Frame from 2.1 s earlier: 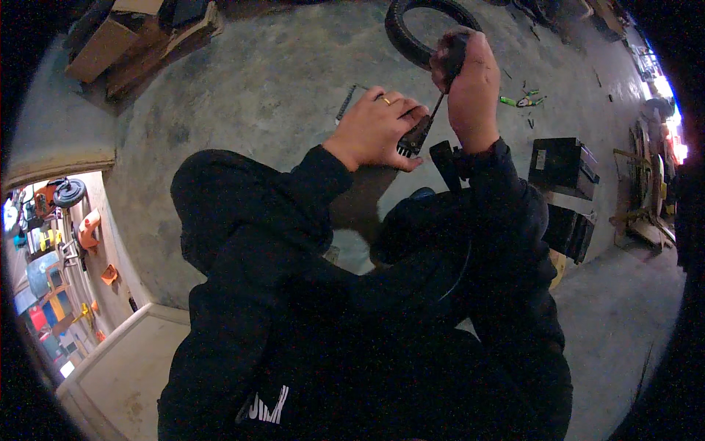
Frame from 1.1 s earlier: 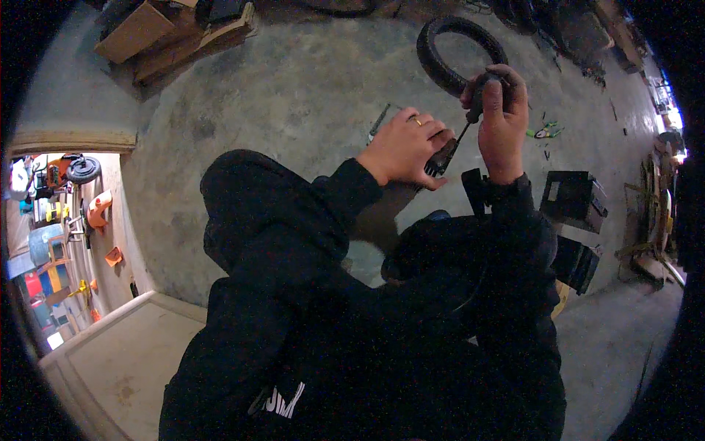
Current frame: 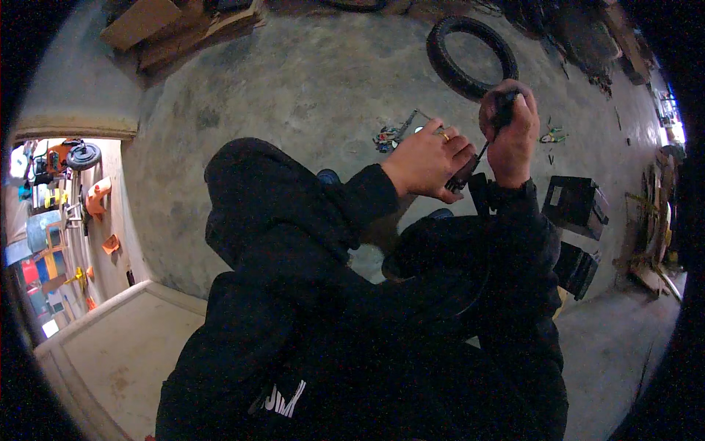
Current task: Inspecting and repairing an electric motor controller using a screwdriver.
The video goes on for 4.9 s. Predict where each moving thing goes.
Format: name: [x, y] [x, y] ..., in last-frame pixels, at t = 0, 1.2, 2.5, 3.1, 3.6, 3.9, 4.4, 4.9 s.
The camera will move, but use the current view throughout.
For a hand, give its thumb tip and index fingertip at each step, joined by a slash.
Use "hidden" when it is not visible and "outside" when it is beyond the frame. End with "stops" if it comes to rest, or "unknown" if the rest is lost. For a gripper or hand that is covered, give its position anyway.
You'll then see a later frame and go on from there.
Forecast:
finned metal motor controller: [443, 161] [425, 144] [425, 155] [425, 155] [426, 151] [428, 153] [428, 154] [435, 153]
black-handled screwdriver: [499, 118] [454, 154] [469, 164] [469, 166] [471, 164] [473, 164] [475, 165] [482, 163]
left hand: [455, 201]/[470, 147] [430, 172]/[464, 117] [384, 148]/[407, 123] [389, 147]/[411, 115] [390, 151]/[411, 108] [394, 159]/[404, 118] [397, 161]/[406, 123] [412, 151]/[419, 110]
right hand: [518, 94]/[500, 84] [427, 176]/[453, 127] [452, 184]/[463, 135] [452, 185]/[464, 137] [453, 185]/[466, 139] [454, 186]/[466, 140] [455, 187]/[465, 140] [463, 184]/[472, 139]

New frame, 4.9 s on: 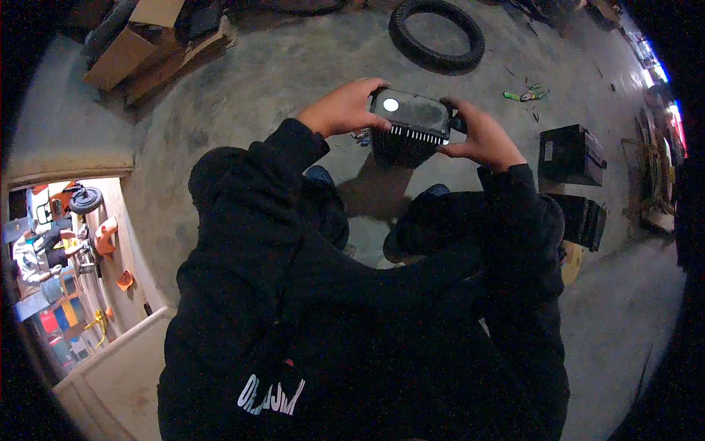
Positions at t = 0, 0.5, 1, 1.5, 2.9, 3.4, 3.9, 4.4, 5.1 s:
finned metal motor controller: [410, 123] [422, 122] [419, 120] [421, 120] [414, 119] [421, 127] [420, 126] [429, 129] [421, 123]
black-handled screwdriver: [458, 123] [503, 99] [473, 86] [463, 81] [444, 79] [438, 79] [437, 74] [440, 71] [436, 67]
left hand: [387, 126]/[387, 87] [403, 122]/[401, 83] [401, 118]/[399, 80] [407, 117]/[406, 78] [397, 112]/[404, 81] [401, 133]/[419, 93] [408, 135]/[425, 103] [413, 140]/[434, 108] [409, 127]/[422, 96]
right hand: [444, 148]/[443, 103] [482, 88]/[486, 66] [503, 56]/[474, 65] [488, 50]/[462, 60] [457, 50]/[451, 51] [433, 66]/[444, 39] [426, 84]/[437, 40] [434, 84]/[439, 37] [433, 66]/[437, 30]

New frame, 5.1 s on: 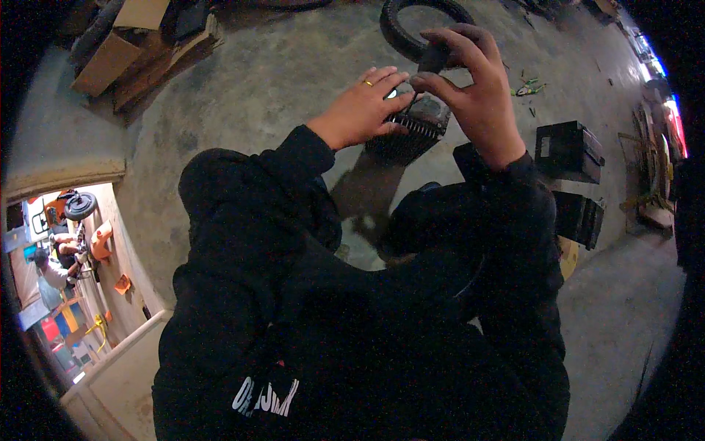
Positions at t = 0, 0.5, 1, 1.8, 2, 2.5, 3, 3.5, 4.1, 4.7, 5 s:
black-handled screwdriver: [428, 68] [421, 70] [418, 72] [416, 69] [412, 67] stops
left hand: [401, 128]/[414, 95] [396, 129]/[415, 95] [395, 130]/[400, 76] [389, 130]/[402, 84] [390, 128]/[402, 83] unknown
right hand: [426, 67]/[430, 28] [423, 69]/[423, 31] [420, 72]/[419, 32] [417, 70]/[413, 29] [410, 71]/[409, 30] [419, 54]/[418, 28] [416, 58]/[416, 23] [409, 61]/[410, 28] [411, 57]/[415, 25] [413, 59]/[418, 21] [404, 63]/[409, 31]

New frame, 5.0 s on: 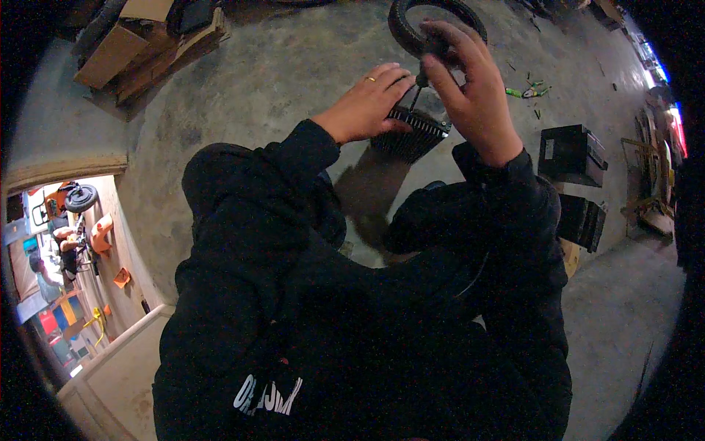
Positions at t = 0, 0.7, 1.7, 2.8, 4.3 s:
black-handled screwdriver: [428, 63] [428, 65] [433, 65] [444, 64] [597, 71]
right hand: [419, 62]/[425, 30] [422, 64]/[426, 25] [421, 64]/[430, 25] [445, 57]/[455, 25] [572, 57]/[573, 62]

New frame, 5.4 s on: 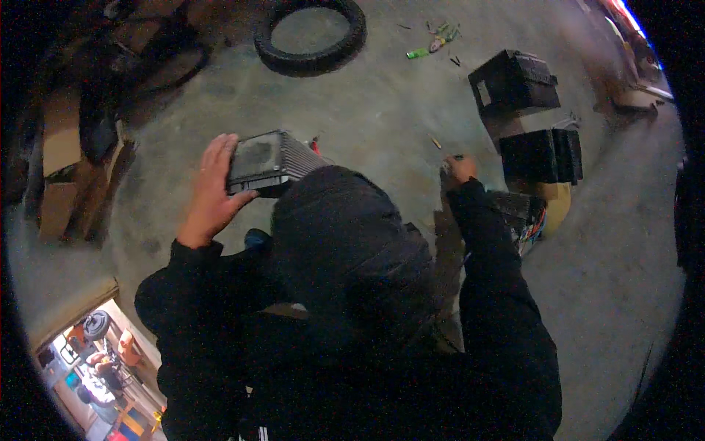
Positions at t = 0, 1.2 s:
finned metal motor controller: [270, 163] [282, 172]
black-handled screwdriver: [456, 160] [325, 96]
left hand: [251, 193]/[235, 135] [291, 194]/[274, 142]
right hand: [445, 158]/[454, 158] [311, 54]/[319, 28]

